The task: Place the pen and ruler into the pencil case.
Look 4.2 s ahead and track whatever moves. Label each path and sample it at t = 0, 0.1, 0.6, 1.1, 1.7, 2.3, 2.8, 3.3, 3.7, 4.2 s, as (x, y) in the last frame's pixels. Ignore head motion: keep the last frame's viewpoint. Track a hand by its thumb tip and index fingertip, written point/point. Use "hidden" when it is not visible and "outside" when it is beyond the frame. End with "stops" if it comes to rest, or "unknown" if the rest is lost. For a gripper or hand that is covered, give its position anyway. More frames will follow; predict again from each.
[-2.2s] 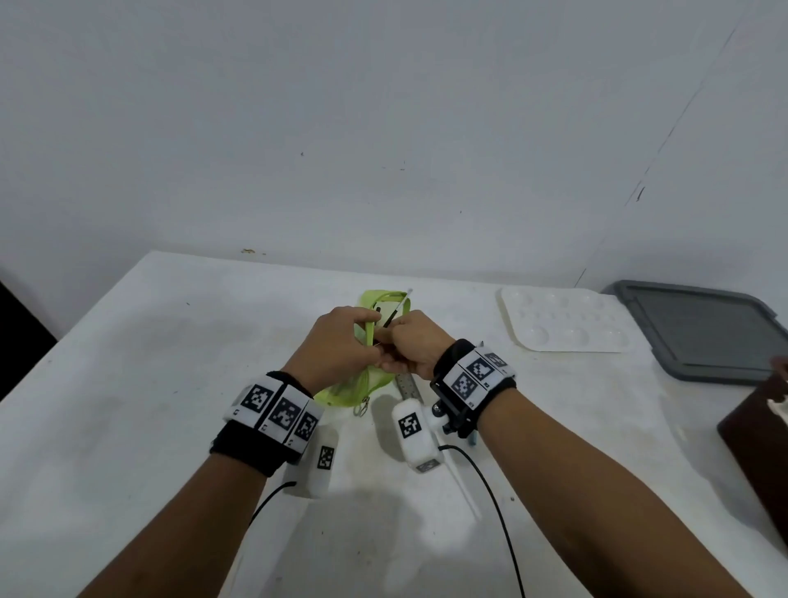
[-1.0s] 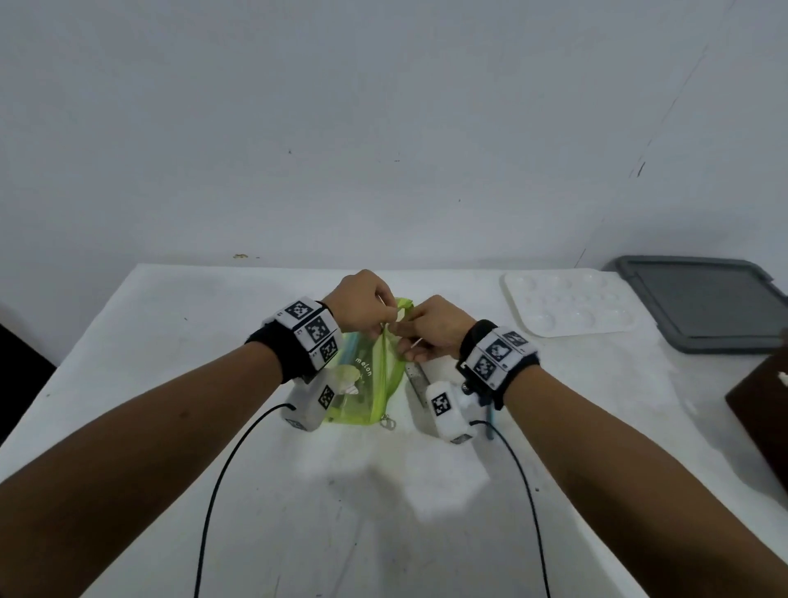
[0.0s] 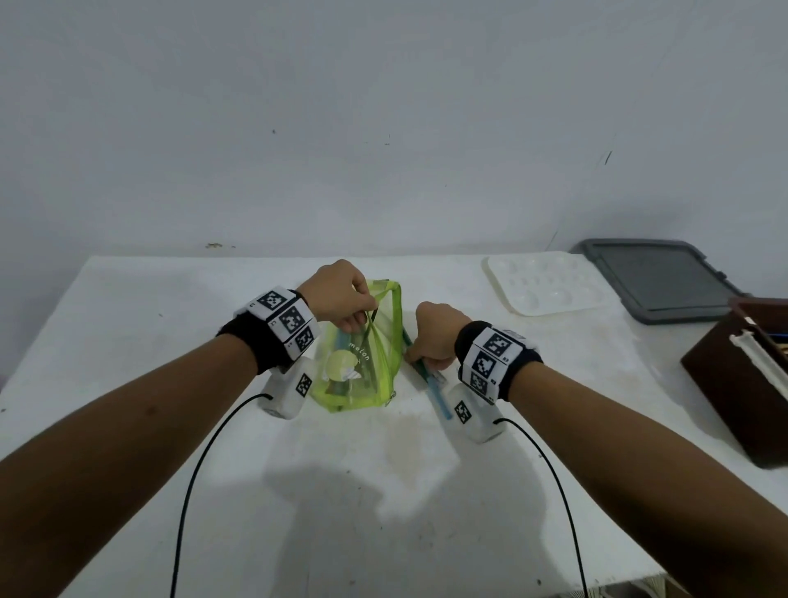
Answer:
teal pen: (427, 374) (426, 374) (423, 305) (404, 289) hidden hidden hidden hidden hidden hidden
metal ruler: (416, 360) (416, 360) (416, 360) (416, 360) (416, 357) (416, 364) (428, 337) hidden hidden hidden
left hand: (376, 304)/(367, 309) (374, 302)/(365, 307) (373, 300)/(363, 306) (371, 298)/(362, 304) (375, 300)/(366, 305) (384, 306)/(375, 312) (382, 302)/(373, 308) (392, 304)/(383, 309) (396, 304)/(383, 308) (351, 407)/(360, 394)
right hand: (407, 355)/(423, 340) (407, 358)/(425, 344) (427, 296)/(429, 302) (407, 286)/(406, 293) (392, 328)/(397, 338) (407, 362)/(429, 345) (424, 352)/(441, 356) (393, 342)/(382, 345) (407, 399)/(420, 396) (365, 437)/(384, 423)

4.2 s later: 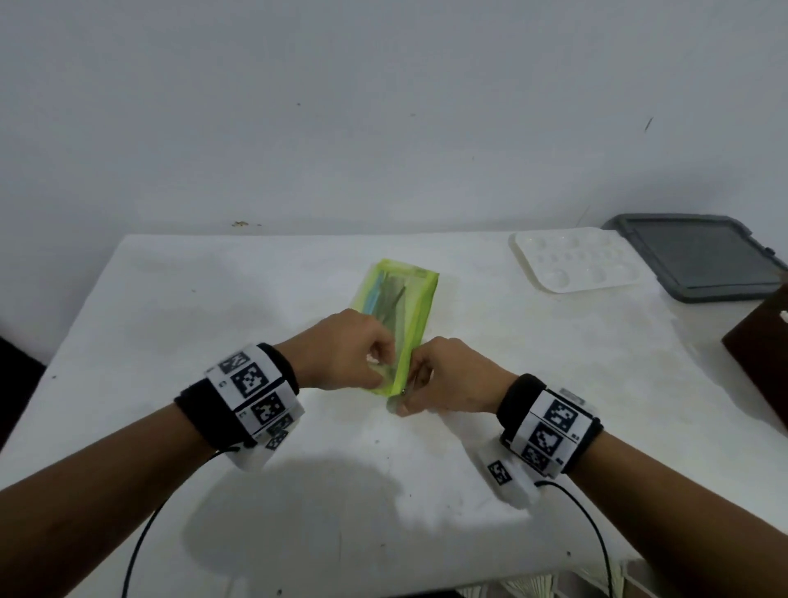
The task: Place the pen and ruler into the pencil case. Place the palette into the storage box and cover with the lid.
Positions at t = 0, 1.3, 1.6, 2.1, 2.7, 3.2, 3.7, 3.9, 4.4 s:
green translucent pencil case: (396, 321) (403, 301) (494, 289) outside outside outside outside outside outside
left hand: (379, 380)/(387, 368) (403, 362)/(389, 366) (488, 364)/(473, 348) outside outside outside outside outside (684, 237)/(673, 238)
right hand: (393, 409)/(412, 396) (417, 301)/(424, 323) (497, 308)/(495, 314) outside outside outside outside outside outside

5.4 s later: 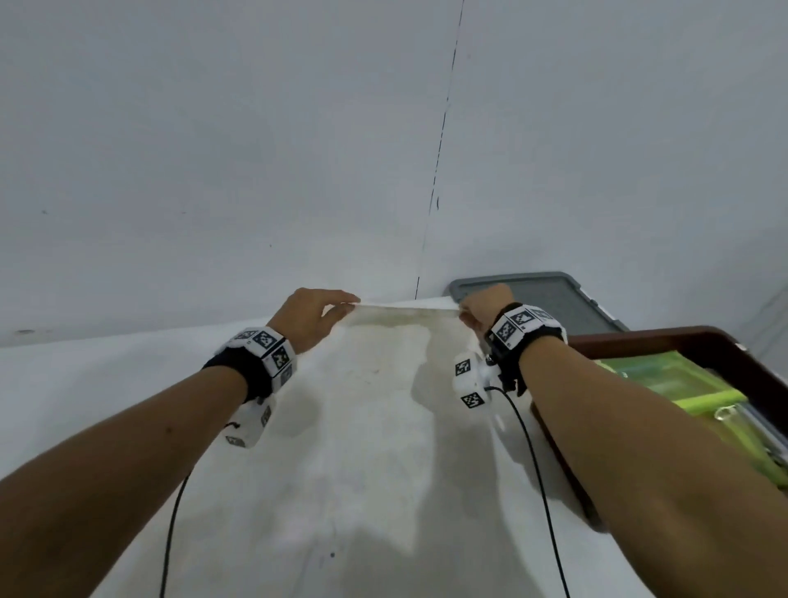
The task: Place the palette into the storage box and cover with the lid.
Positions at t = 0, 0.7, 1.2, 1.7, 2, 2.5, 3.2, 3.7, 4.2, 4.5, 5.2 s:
white paint palette: (406, 309) (590, 291) (675, 418) (676, 430) (661, 428) (658, 412) (661, 425) stops
gray plastic lid: (545, 303) (545, 303) (545, 303) (545, 303) (545, 303) (545, 303) (545, 303) (545, 303) (566, 305) (571, 296) (710, 185)
left hand: (349, 304)/(358, 302) (500, 258)/(498, 255) (596, 382)/(575, 391) (648, 441)/(599, 400) (633, 445)/(595, 389) (616, 372)/(592, 355) (576, 317)/(556, 303) (484, 298)/(468, 305) (478, 318)/(473, 317) (480, 306)/(476, 310) (551, 194)/(535, 173)
right hand: (463, 297)/(458, 301) (687, 242)/(683, 245) (749, 370)/(743, 367) (708, 419)/(668, 380) (694, 419)/(663, 383) (772, 365)/(751, 350) (704, 300)/(707, 302) (606, 285)/(611, 289) (597, 306)/(605, 300) (603, 302)/(614, 305) (741, 188)/(750, 176)

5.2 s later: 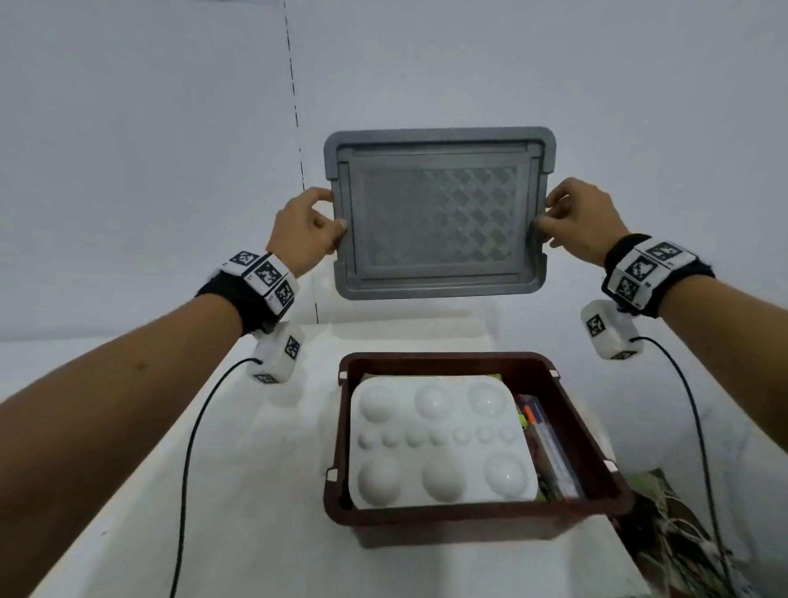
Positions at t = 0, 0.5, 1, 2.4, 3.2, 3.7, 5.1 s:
gray plastic lid: (440, 212) (468, 428) (470, 437) (480, 446) (482, 449) (462, 435) (444, 436)
left hand: (343, 223)/(335, 206) (353, 407)/(333, 410) (358, 423)/(342, 382) (575, 481)/(545, 427) (590, 488)/(538, 427) (378, 371)/(367, 367) (359, 404)/(350, 418)
right hand: (540, 219)/(549, 209) (577, 408)/(587, 414) (577, 421)/(586, 421) (572, 431)/(583, 446) (574, 424)/(588, 440) (456, 397)/(451, 355) (380, 444)/(378, 373)

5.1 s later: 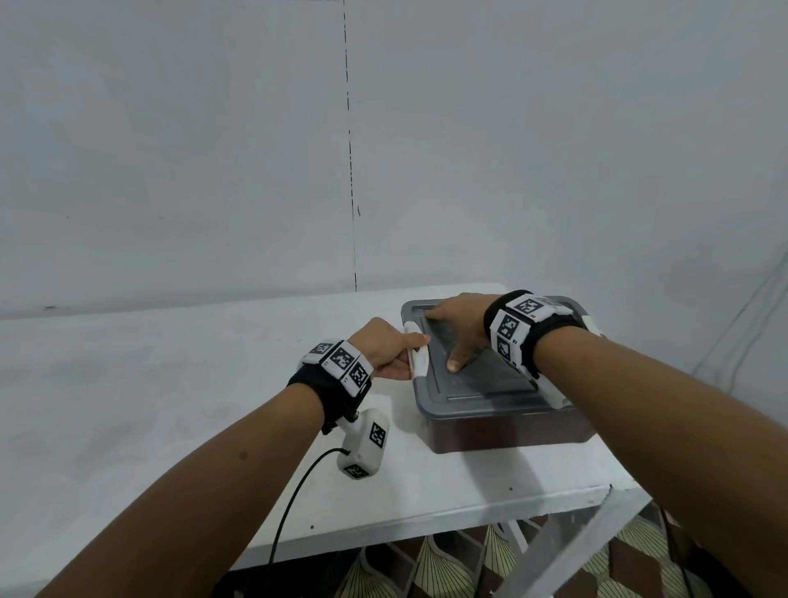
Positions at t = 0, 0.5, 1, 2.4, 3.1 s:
gray plastic lid: (495, 364) (493, 358) (515, 351) (189, 362) (247, 274)
brown storage box: (507, 427) (507, 427) (512, 419) (222, 430) (266, 332)
left hand: (428, 338)/(417, 353) (428, 340)/(414, 354) (430, 346)/(415, 371) (81, 379)/(71, 399) (175, 288)/(151, 294)
right hand: (446, 369)/(434, 319) (459, 364)/(457, 331) (625, 365)/(619, 379) (301, 367)/(302, 380) (326, 278)/(328, 288)

